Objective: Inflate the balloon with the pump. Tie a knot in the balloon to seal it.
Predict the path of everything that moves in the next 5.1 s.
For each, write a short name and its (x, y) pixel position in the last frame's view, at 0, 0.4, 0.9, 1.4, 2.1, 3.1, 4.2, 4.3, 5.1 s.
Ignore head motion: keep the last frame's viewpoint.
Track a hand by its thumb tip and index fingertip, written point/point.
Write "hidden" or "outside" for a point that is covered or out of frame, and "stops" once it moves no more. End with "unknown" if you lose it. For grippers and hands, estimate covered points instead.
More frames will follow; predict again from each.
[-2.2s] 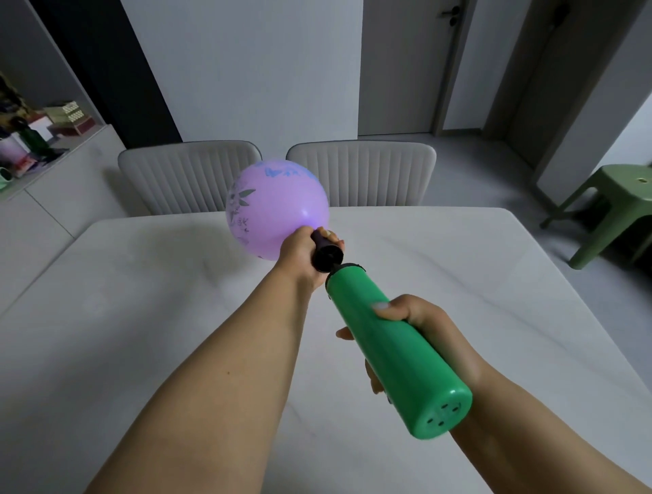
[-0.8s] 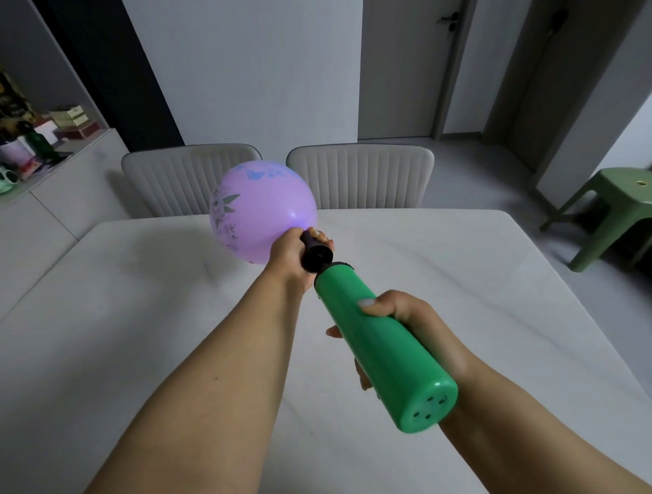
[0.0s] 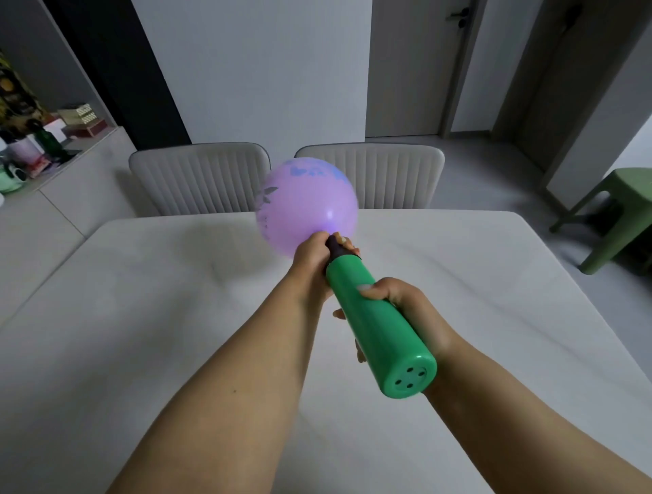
purple patterned balloon: (307, 204) (270, 198) (322, 200) (326, 202) (308, 212) (313, 216) (302, 227) (308, 218) (362, 241)
green hand pump with black nozzle: (374, 316) (386, 345) (382, 335) (390, 325) (389, 331) (381, 334) (400, 387) (409, 384) (455, 401)
left hand: (335, 242)/(336, 238) (320, 236)/(323, 230) (331, 244)/(335, 241) (340, 248)/(345, 244) (336, 249)/(339, 243) (336, 256)/(340, 253) (315, 268)/(327, 267) (318, 265)/(329, 264) (358, 286)/(365, 298)
right hand: (350, 300)/(327, 311) (361, 339)/(324, 336) (341, 318)/(332, 329) (364, 313)/(336, 319) (368, 311)/(338, 323) (361, 313)/(341, 328) (363, 316)/(371, 337) (377, 317)/(388, 332) (412, 312)/(419, 300)

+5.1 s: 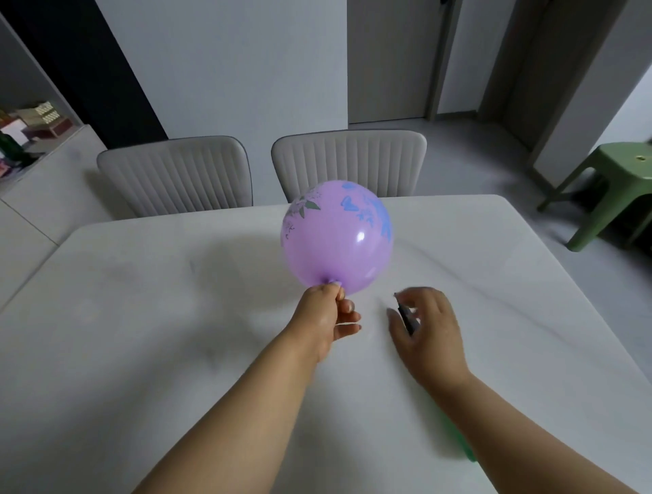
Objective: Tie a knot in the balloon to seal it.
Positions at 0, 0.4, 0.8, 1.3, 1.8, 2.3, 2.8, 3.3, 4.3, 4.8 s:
purple patterned balloon: (337, 236) (388, 264) (389, 414) (392, 417) (396, 406) (370, 421) (350, 369) (355, 327) (389, 371) (376, 332)
green hand pump with black nozzle: (436, 399) (488, 412) stops
left hand: (336, 284)/(342, 297) (351, 305)/(355, 315) (361, 299)/(353, 332) (359, 274)/(361, 293) (388, 296)/(394, 293) (381, 300)/(386, 317) (359, 286)/(353, 296) (332, 286)/(342, 278) (378, 236)/(377, 238) (365, 238)/(364, 240)
right hand: (392, 309)/(399, 295) (350, 306)/(338, 277) (344, 326)/(342, 297) (356, 295)/(364, 306) (364, 284)/(370, 297) (380, 269)/(380, 286) (392, 258)/(396, 273) (391, 274)/(390, 278) (373, 245)/(373, 250) (371, 230)/(363, 230)

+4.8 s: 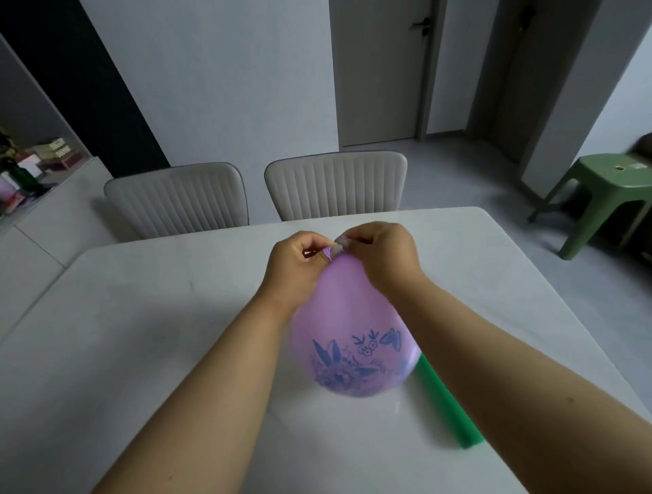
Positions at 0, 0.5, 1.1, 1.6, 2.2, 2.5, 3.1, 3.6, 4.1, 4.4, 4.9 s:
purple patterned balloon: (351, 328) (371, 337) (359, 317) (370, 244) (360, 238) (360, 247) (357, 246) (332, 297) (337, 314) (341, 330) (353, 347)
left hand: (339, 245)/(338, 247) (340, 259)/(351, 259) (332, 261)/(337, 256) (334, 258)/(339, 257) (349, 256)/(357, 253) (348, 257)/(357, 259) (346, 264)/(345, 258) (287, 263)/(265, 256) (301, 299)/(293, 293) (299, 315)/(291, 301) (301, 322)/(297, 303)
right hand: (343, 238)/(338, 238) (343, 255)/(340, 252) (341, 268)/(325, 264) (343, 268)/(339, 267) (354, 258)/(357, 261) (356, 257)/(355, 258) (352, 271)/(351, 269) (357, 269)/(365, 275) (381, 289)/(384, 276) (388, 296)/(391, 291) (395, 299)/(393, 288)

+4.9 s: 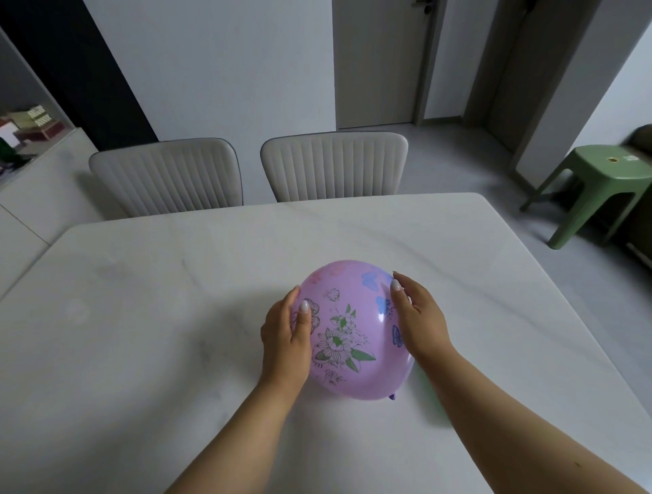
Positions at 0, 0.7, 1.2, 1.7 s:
purple patterned balloon: (354, 329) (368, 343) (378, 338) (381, 350)
left hand: (302, 303)/(296, 284) (313, 305)/(307, 283) (318, 295)/(313, 273) (318, 300)/(311, 277)
right hand: (397, 281)/(394, 271) (412, 273)/(407, 264) (428, 270)/(418, 262) (424, 272)/(415, 262)

